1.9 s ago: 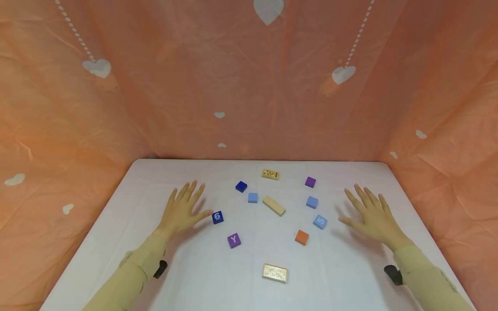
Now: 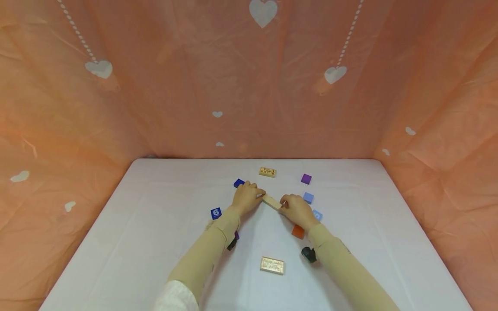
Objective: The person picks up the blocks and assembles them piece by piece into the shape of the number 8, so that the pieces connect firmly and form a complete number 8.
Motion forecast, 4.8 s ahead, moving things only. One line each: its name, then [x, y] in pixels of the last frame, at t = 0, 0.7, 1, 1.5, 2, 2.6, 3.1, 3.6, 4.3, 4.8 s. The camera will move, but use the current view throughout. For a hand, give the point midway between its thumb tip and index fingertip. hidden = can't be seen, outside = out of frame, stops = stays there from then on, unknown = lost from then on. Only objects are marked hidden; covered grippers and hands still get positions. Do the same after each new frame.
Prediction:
orange square tile: [298, 232] [298, 232] [298, 232] [298, 232] [298, 232] [297, 230] [294, 224] [289, 216] [286, 212] [286, 212]
right hand: [276, 207] [277, 204] [277, 204] [290, 213] [298, 232] [300, 232] [296, 224] [290, 217] [287, 213] [287, 213]

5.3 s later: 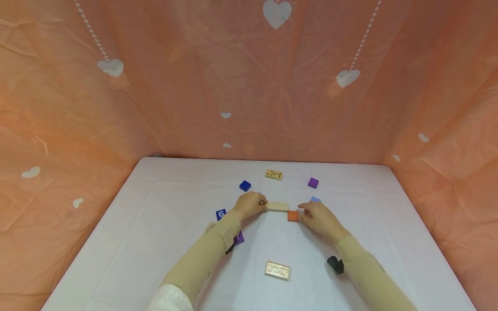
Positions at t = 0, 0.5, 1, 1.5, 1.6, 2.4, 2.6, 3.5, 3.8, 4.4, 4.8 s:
plain light blue tile: [315, 200] [315, 203] [315, 203] [310, 201] [308, 200] [294, 199] [293, 199] stops
right hand: [296, 212] [313, 204] [317, 204] [311, 202] [309, 201] [295, 199] [294, 199] stops

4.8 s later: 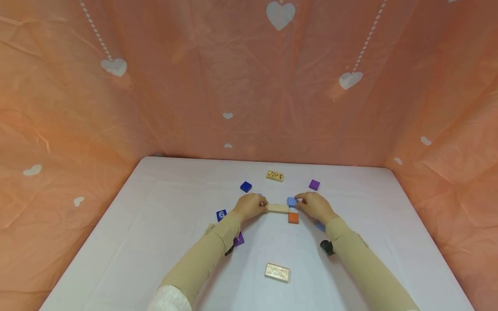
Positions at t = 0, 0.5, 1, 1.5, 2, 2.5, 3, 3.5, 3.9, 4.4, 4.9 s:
left hand: [265, 208] [265, 209] [264, 210] [257, 201] [250, 199] [251, 200] [255, 201] stops

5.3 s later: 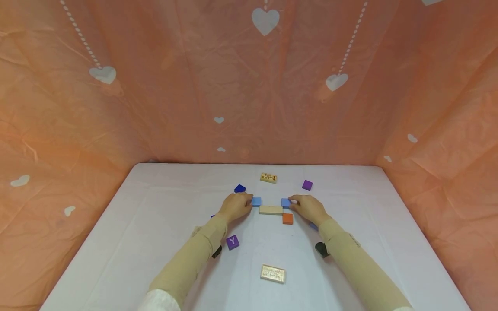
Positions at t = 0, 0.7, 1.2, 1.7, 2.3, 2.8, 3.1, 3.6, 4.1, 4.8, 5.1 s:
purple tile with letter Y: [233, 242] [233, 242] [233, 241] [233, 242] [237, 237] [247, 226] [252, 220] stops
left hand: [248, 204] [243, 218] [230, 242] [226, 245] [231, 238] [241, 228] [247, 222] stops

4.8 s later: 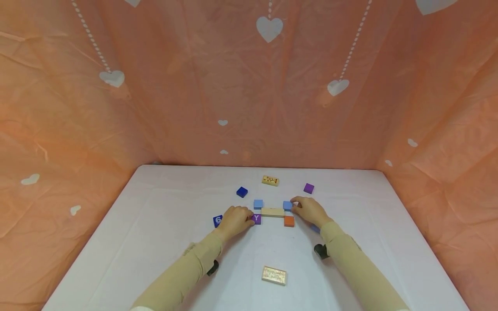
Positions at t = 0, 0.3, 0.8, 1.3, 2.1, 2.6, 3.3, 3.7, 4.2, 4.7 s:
light blue tile with white character: [315, 229] [315, 229] [315, 229] [315, 229] [317, 228] [307, 232] [292, 234] [288, 232] stops
right hand: [288, 207] [288, 206] [293, 207] [311, 221] [317, 228] [307, 232] [293, 237] [289, 238] stops

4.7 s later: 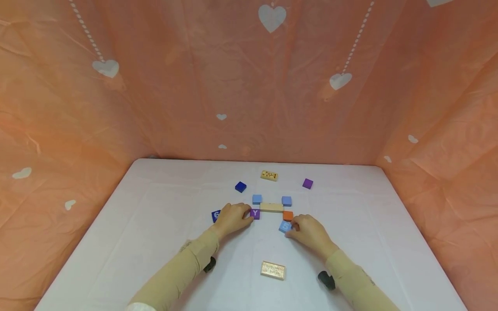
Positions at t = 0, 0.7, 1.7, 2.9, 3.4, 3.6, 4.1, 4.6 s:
dark blue tile with number 6: [216, 216] [216, 216] [218, 216] [220, 220] [234, 227] [241, 229] [253, 228] [257, 226]
left hand: [250, 215] [245, 214] [215, 212] [214, 223] [228, 230] [235, 232] [246, 232] [252, 231]

